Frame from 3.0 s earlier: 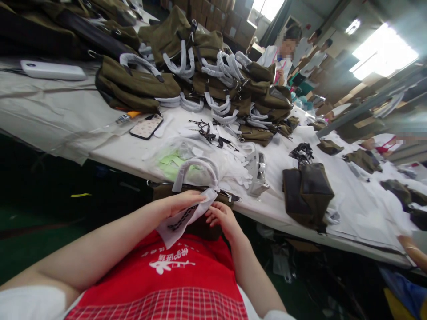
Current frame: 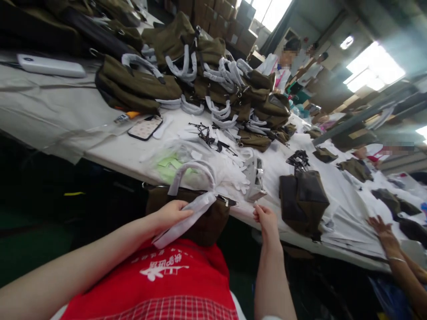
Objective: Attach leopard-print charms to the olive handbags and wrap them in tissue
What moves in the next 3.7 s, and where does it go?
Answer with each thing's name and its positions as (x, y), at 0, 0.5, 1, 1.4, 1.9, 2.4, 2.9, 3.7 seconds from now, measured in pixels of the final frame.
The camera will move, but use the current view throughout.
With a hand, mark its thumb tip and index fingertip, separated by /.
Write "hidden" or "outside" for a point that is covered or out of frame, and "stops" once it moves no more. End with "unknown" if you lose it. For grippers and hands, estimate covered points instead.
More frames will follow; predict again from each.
white tissue strip: (185, 220) (188, 215) (182, 212) (180, 211) (180, 215) (183, 218) (187, 221) (187, 224)
left hand: (197, 211)/(193, 215) (193, 213)/(194, 214) (176, 218)/(179, 209) (163, 216)/(170, 215) (167, 221)/(170, 226) unknown
right hand: (254, 199)/(255, 205) (193, 207)/(197, 218) (182, 224)/(182, 217) (175, 214)/(173, 222) (267, 180)/(265, 185) (266, 191)/(264, 196) (189, 232)/(188, 241) (181, 235)/(186, 247)

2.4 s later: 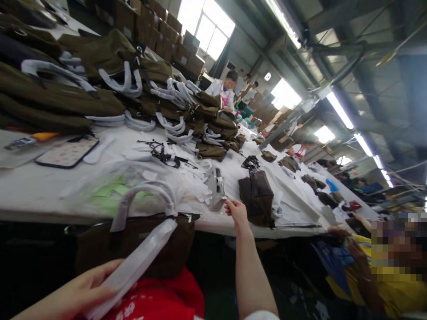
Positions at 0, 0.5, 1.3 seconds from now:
right hand: (226, 199)/(226, 204) (143, 270)/(144, 283) (133, 280)/(142, 293)

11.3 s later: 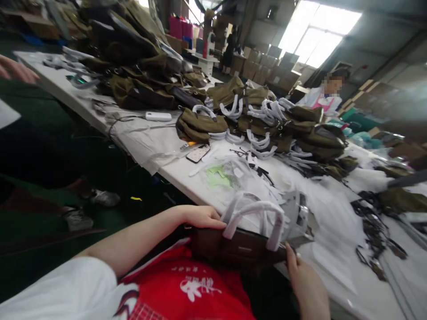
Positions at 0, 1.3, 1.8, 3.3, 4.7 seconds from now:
olive handbag: (239, 249) (234, 264) (234, 263) (236, 264) (233, 262)
white tissue strip: (257, 208) outside outside outside outside
left hand: (227, 230)/(216, 238) (231, 230)/(228, 227) (230, 230)/(228, 226) (233, 237)/(229, 233) (228, 234)/(227, 228)

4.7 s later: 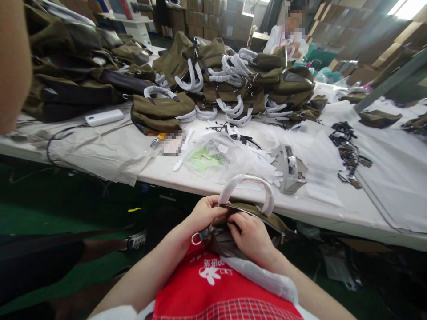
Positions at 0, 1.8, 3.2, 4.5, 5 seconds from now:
olive handbag: (244, 231) (225, 218) (249, 233) (242, 234) (241, 238)
white tissue strip: (262, 277) hidden (265, 277) (270, 286) (270, 289)
left hand: (231, 212)/(229, 205) (212, 215)/(222, 207) (232, 209)/(234, 203) (232, 218)/(230, 209) (234, 221)/(231, 213)
right hand: (231, 224)/(229, 225) (208, 155)/(206, 157) unknown

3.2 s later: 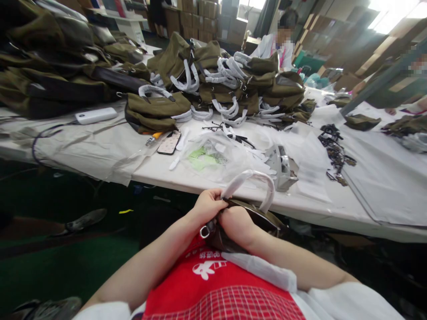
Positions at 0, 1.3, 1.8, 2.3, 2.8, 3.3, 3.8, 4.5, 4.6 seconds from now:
olive handbag: (246, 228) (238, 230) (237, 233) (236, 224) (255, 237) (241, 233) (243, 227) stops
white tissue strip: (260, 268) (265, 276) (265, 279) (272, 273) (274, 266) (257, 255) (256, 249) (258, 250) (261, 252)
left hand: (229, 205)/(230, 199) (229, 213)/(227, 206) (231, 216)/(228, 209) (230, 234)/(245, 222) (233, 217)/(233, 226) (225, 204)/(223, 215) (225, 204)/(223, 215) (223, 206)/(225, 214) (223, 206)/(226, 212)

